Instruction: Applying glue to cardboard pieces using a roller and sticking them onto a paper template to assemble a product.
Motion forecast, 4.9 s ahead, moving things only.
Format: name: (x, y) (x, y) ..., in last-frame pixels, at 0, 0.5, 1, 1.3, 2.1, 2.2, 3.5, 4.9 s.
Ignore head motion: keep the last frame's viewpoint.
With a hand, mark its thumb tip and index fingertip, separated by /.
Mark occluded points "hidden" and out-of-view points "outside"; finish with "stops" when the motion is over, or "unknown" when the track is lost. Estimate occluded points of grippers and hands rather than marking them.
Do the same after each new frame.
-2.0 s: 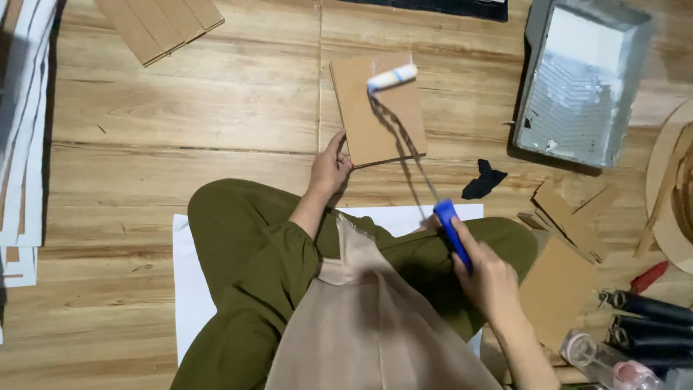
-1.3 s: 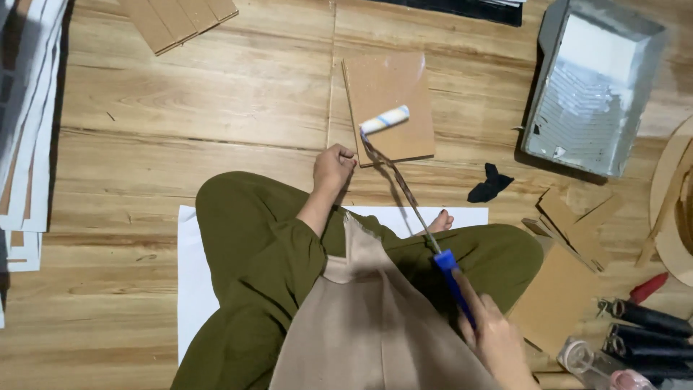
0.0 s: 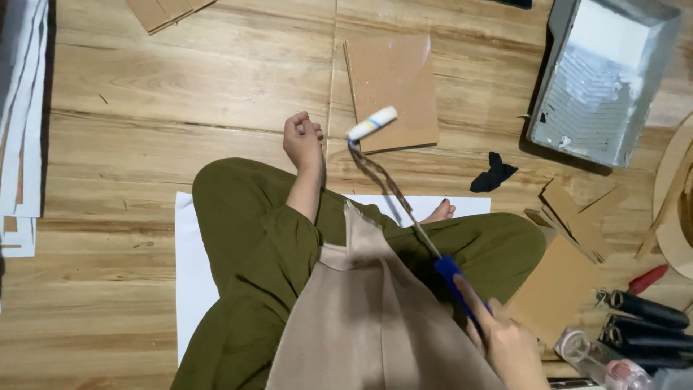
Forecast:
paint roller with blue handle: (414, 222) (424, 240) (435, 201) (451, 246) (446, 155) (442, 130) (468, 245) (562, 120)
left hand: (306, 124)/(307, 115) (301, 119)/(303, 111) (302, 119)/(303, 110) (303, 118)/(304, 110) (344, 133)/(348, 126) (351, 138)/(353, 129) (359, 157)/(354, 124) (353, 157)/(347, 134)
right hand: (469, 317)/(466, 278) (479, 340)/(473, 301) (480, 305)/(481, 263) (496, 355)/(502, 312) (477, 254)/(480, 210) (469, 225)/(471, 185) (511, 361)/(519, 318) (525, 162)/(544, 142)

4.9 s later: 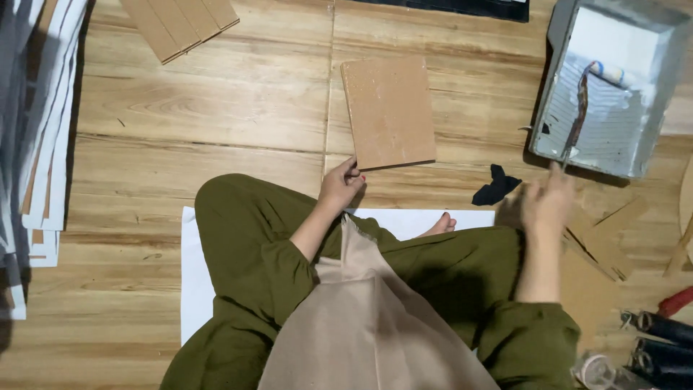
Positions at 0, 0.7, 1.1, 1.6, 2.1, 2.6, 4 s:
paint roller with blue handle: (571, 141) (576, 147) (576, 147) (576, 147) (585, 159) (611, 161) (432, 190)
rectangular brown cardboard piece: (389, 113) (389, 111) (360, 89) (129, 137) (152, 152) stops
left hand: (360, 181)/(355, 158) (355, 166)/(351, 156) (310, 135)/(307, 127) (89, 198)/(84, 192) (122, 191)/(100, 182) (346, 170)/(337, 145) (361, 182)/(360, 177)
right hand: (535, 183)/(554, 163) (441, 162)/(436, 157) (439, 161)/(433, 155) (462, 160)/(465, 150) (548, 231)/(584, 232) (586, 230)/(614, 214) (462, 284)/(465, 245)

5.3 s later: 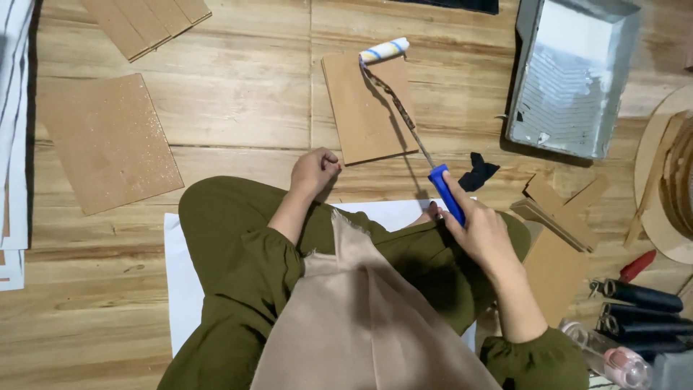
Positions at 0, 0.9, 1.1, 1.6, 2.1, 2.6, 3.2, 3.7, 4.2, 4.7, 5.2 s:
paint roller with blue handle: (414, 130) (372, 135) (380, 152) (376, 166) (381, 194) (399, 228) (417, 217) (419, 235) (434, 239) (415, 162) (430, 221)
left hand: (333, 169)/(335, 164) (337, 171)/(335, 166) (335, 171)/(333, 165) (303, 148)/(303, 143) (284, 140)/(287, 134) (280, 137)/(285, 131) (279, 139)/(283, 133) (278, 140)/(282, 131) (280, 138)/(284, 131) (282, 141)/(284, 133) (286, 140)/(288, 133)
right hand: (445, 216)/(445, 175) (418, 218)/(410, 179) (429, 239)/(420, 199) (430, 257)/(421, 219) (429, 277)/(424, 239) (449, 321)/(439, 277) (461, 318)/(460, 269) (453, 333)/(459, 290) (472, 345)/(478, 298) (445, 250)/(447, 206) (483, 321)/(475, 275)

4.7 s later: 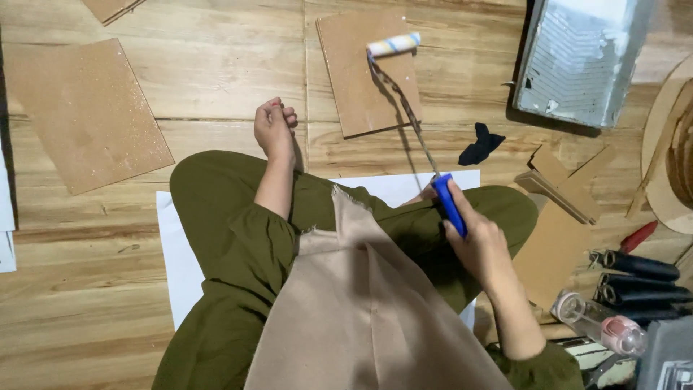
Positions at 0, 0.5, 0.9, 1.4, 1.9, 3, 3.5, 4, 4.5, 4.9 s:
paint roller with blue handle: (418, 132) (431, 196) (443, 101) (552, 97) (533, 96) (533, 96) (533, 96) (533, 96) (564, 99) (597, 78)
rectangular brown cardboard piece: (368, 73) (368, 73) (368, 73) (368, 73) (368, 73) (53, 75) (40, 312) (91, 303) stops
left hand: (275, 109)/(278, 101) (280, 108)/(282, 101) (304, 117)/(306, 112) (331, 131)/(328, 118) (332, 124)/(326, 116) (27, 184)/(17, 167) (1, 383)/(3, 372) outside (246, 112)/(239, 88) (319, 136)/(319, 114)
right hand: (445, 226)/(449, 181) (480, 297)/(475, 252) (473, 198)/(485, 145) (526, 165)/(550, 145) (398, 116)/(401, 115) (423, 100)/(412, 103) (422, 102)/(416, 100) (546, 182)/(587, 184) (521, 166)/(529, 170) (558, 146)/(581, 124)

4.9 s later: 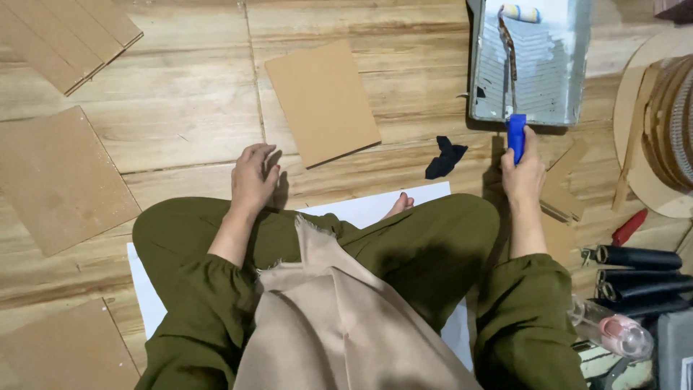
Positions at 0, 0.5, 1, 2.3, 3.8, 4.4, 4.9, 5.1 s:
paint roller with blue handle: (513, 87) (525, 123) (371, 202) (353, 195) (331, 195) (368, 236) (381, 202) (393, 228)
left hand: (276, 170)/(274, 149) (274, 164)/(273, 146) (306, 168)/(300, 172) (302, 165)/(300, 167) (228, 146)/(233, 138) (225, 144)/(231, 135) stops
right hand: (509, 149)/(526, 126) (527, 195)/(551, 163) (448, 292)/(447, 249) (436, 280)/(426, 238) (409, 279)/(397, 236) (448, 331)/(433, 281) (438, 292)/(434, 247) (452, 320)/(446, 274)

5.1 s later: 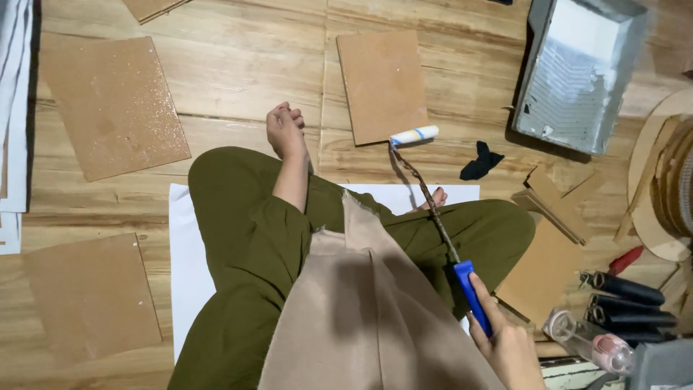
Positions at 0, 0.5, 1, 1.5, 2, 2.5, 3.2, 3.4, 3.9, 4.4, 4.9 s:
paint roller with blue handle: (440, 222) (442, 208) (436, 178) (422, 107) (459, 175) (555, 129) (543, 113) stops
rectangular brown cardboard piece: (382, 87) (382, 87) (382, 87) (382, 87) (382, 87) (382, 87) (382, 87) (382, 87) (387, 93) (411, 104) (413, 101)
left hand: (283, 111)/(287, 104) (281, 112)/(286, 104) (282, 110)/(287, 102) (280, 111)/(283, 104) (291, 109)/(297, 102) (347, 140)/(347, 126) (357, 133)/(347, 129) (354, 132)/(341, 128) (344, 131)/(343, 126) (341, 137)/(340, 126) (333, 140)/(332, 129)
right hand: (475, 322)/(478, 277) (474, 308)/(481, 262) (466, 272)/(472, 227) (444, 190)/(449, 148) (487, 269)/(502, 230) (536, 198)/(558, 188) (430, 142)/(433, 134) (415, 141)/(415, 136) (420, 141)/(420, 141) (431, 142)/(422, 151) (441, 137)/(433, 147)

